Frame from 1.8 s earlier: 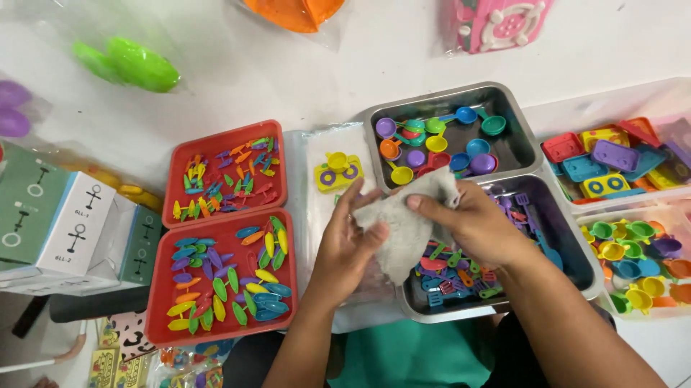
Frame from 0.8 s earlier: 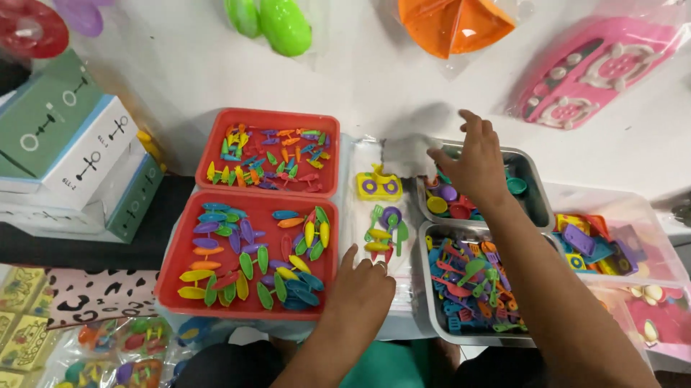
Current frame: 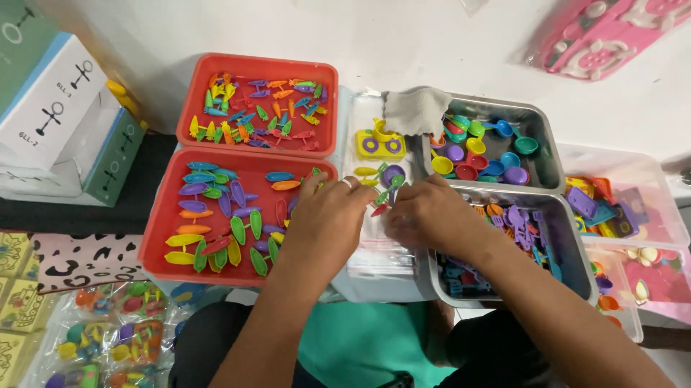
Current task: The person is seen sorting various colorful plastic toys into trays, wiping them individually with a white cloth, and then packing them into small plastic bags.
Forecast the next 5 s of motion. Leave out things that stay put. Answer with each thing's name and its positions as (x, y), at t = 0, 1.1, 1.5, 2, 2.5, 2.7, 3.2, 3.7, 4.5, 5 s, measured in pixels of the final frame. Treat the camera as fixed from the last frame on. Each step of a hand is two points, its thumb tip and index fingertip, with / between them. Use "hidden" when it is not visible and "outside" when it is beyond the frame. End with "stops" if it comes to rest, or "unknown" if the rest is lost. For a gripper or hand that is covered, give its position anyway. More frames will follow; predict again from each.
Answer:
clear plastic zip bag: (380, 199) (393, 217) (357, 200) (388, 260) (400, 216) (410, 223) (347, 192) (373, 207) (352, 195) (387, 243)
yellow toy stove with purple burners: (380, 144) (380, 144) (380, 144) (380, 144) (380, 144) (380, 144) (380, 144) (380, 144) (385, 138) (425, 198)
left hand: (362, 201)/(376, 194) (382, 209)/(392, 207) (333, 189)/(344, 182) (267, 147)/(350, 121) (409, 204)/(413, 190) (417, 211)/(420, 199) (353, 164)/(361, 158) (361, 176)/(369, 171) (343, 159)/(351, 157) (392, 193)/(398, 191)
right hand: (397, 232)/(395, 223) (389, 198)/(382, 179) (388, 194)/(382, 174) (392, 221)/(389, 214) (431, 216)/(444, 170) (428, 218)/(437, 186) (401, 287)/(376, 225) (360, 148)/(391, 131) (381, 147)/(419, 126) (426, 242)/(452, 195)

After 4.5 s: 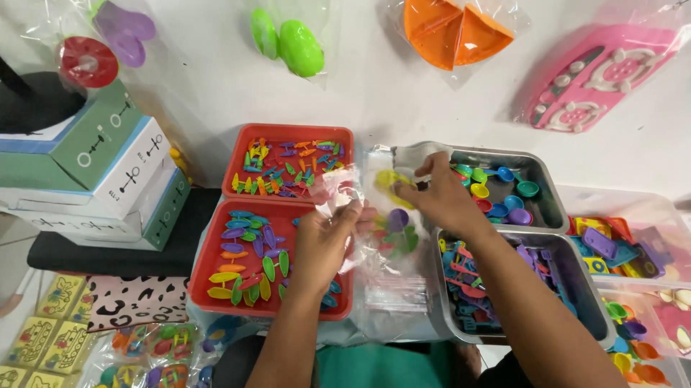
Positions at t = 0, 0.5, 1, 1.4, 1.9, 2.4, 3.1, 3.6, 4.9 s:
clear plastic zip bag: (369, 237) (404, 279) (412, 243) (420, 270) (426, 287) (420, 294) (422, 294) (420, 293) (437, 276)
yellow toy stove with purple burners: (395, 188) (427, 237) (443, 216) (479, 214) (451, 228) (453, 233) (458, 230) (454, 234) (446, 252)
left hand: (360, 207)/(367, 205) (403, 233)/(409, 232) (411, 231)/(413, 216) (430, 252)/(429, 237) (442, 269)/(441, 258) (435, 260)/(441, 263) (437, 271)/(447, 256) (439, 266)/(443, 257) (437, 261)/(441, 259)
right hand: (392, 195)/(424, 177) (434, 274)/(450, 232) (452, 237)/(448, 222) (487, 235)/(506, 194) (464, 250)/(475, 207) (464, 246)/(471, 212) (471, 241)/(475, 210) (470, 238)/(471, 209) (446, 278)/(461, 207)

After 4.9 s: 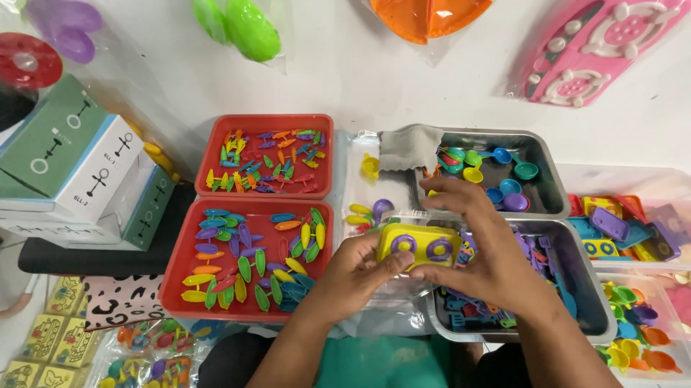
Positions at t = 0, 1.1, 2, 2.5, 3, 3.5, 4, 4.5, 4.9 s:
clear plastic zip bag: (405, 275) (400, 273) (399, 251) (397, 253) (393, 264) (392, 261) (404, 233) (402, 224) (412, 214)
yellow toy stove with purple burners: (419, 247) (413, 265) (399, 245) (402, 242) (404, 257) (400, 258) (402, 249) stops
left hand: (405, 258)/(414, 254) (404, 258)/(417, 246) (390, 244)/(397, 213) (390, 249)/(402, 231) (393, 250)/(406, 240) (392, 247)/(400, 241) (395, 250)/(405, 227) (393, 249)/(401, 230) (390, 244)/(402, 226)
right hand: (414, 277)/(428, 198) (398, 295)/(393, 251) (426, 235)/(426, 225) (433, 232)/(434, 223) (427, 243)/(427, 234) (426, 242)/(421, 234) (432, 239)/(431, 218) (436, 236)/(433, 226) (435, 233)/(433, 218)

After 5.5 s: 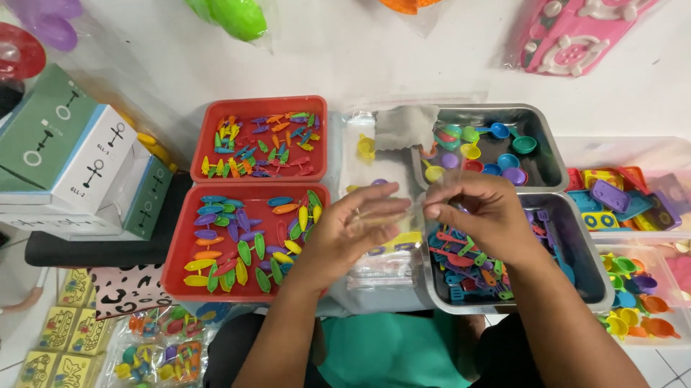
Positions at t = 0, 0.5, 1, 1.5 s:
white-grey wiping cloth: (406, 127) (406, 127) (392, 123) (381, 125)
clear plastic zip bag: (397, 183) (361, 188) (348, 217) (332, 219)
yellow toy stove with purple burners: (393, 241) (381, 274) (358, 286) (346, 282)
left hand: (391, 230)/(391, 183) (362, 202)/(371, 171) (341, 191)/(352, 182) (329, 194)/(343, 186)
right hand: (427, 214)/(425, 206) (403, 259)/(393, 246) (395, 162)/(392, 138) (394, 139)/(394, 141)

